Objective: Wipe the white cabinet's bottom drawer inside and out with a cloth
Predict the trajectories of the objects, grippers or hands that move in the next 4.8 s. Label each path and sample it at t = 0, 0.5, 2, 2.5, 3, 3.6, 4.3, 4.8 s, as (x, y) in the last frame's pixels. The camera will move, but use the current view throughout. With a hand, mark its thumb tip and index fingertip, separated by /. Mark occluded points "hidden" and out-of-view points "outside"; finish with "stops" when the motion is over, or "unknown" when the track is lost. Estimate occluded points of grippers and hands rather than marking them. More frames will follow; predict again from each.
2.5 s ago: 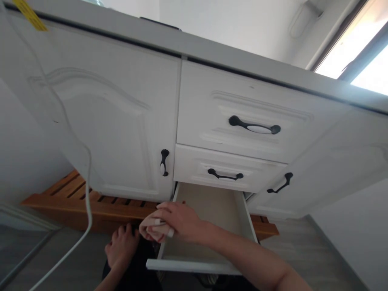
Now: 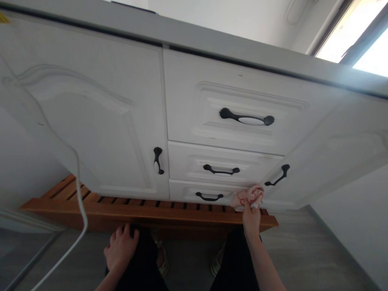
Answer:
pink and white cloth: hidden (223, 191) (245, 194) (239, 199) (209, 199) (175, 200) (168, 198) (187, 207)

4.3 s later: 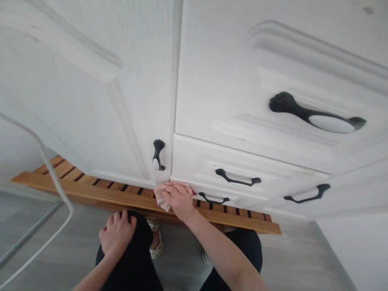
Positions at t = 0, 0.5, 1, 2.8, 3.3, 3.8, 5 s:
pink and white cloth: (169, 195) (188, 205) (226, 215) hidden hidden hidden outside
white drawer with black handle: (239, 172) (239, 172) (239, 172) (240, 179) (244, 201) (254, 249) outside
left hand: (132, 217)/(127, 218) (134, 217)/(129, 219) (134, 217)/(128, 220) (247, 190)/(250, 186) (256, 213)/(252, 209) (267, 271)/(266, 260) outside
right hand: (167, 197)/(165, 196) (185, 207)/(182, 207) (224, 216)/(221, 215) unknown

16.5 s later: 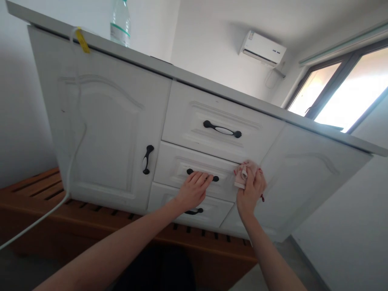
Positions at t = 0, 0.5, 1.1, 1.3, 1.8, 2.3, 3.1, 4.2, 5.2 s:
pink and white cloth: (247, 175) (196, 159) (193, 159) (211, 164) (241, 182) (174, 153) (187, 185) (231, 200) (232, 282)
white drawer with black handle: (192, 210) (192, 210) (192, 210) (192, 210) (192, 210) (192, 210) (192, 210) (192, 210) (185, 242)
right hand: (247, 184)/(249, 169) (182, 174)/(183, 156) (188, 170)/(175, 162) (208, 174)/(196, 166) (233, 187)/(229, 178) (163, 164)/(155, 148) (188, 193)/(171, 189) (221, 208)/(214, 199) (226, 287)/(233, 258)

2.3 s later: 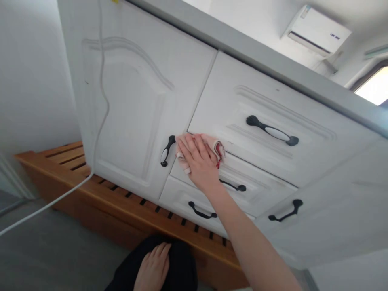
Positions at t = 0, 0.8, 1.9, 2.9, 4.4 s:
pink and white cloth: (201, 150) (206, 187) (255, 216) outside (145, 261)
white drawer with black handle: (202, 210) (202, 210) (202, 210) outside hidden
left hand: (164, 258)/(170, 246) (162, 258)/(168, 246) (190, 235)/(202, 222) outside unknown
right hand: (186, 160)/(180, 141) (206, 197)/(189, 189) (240, 221)/(233, 209) outside (148, 266)/(144, 259)

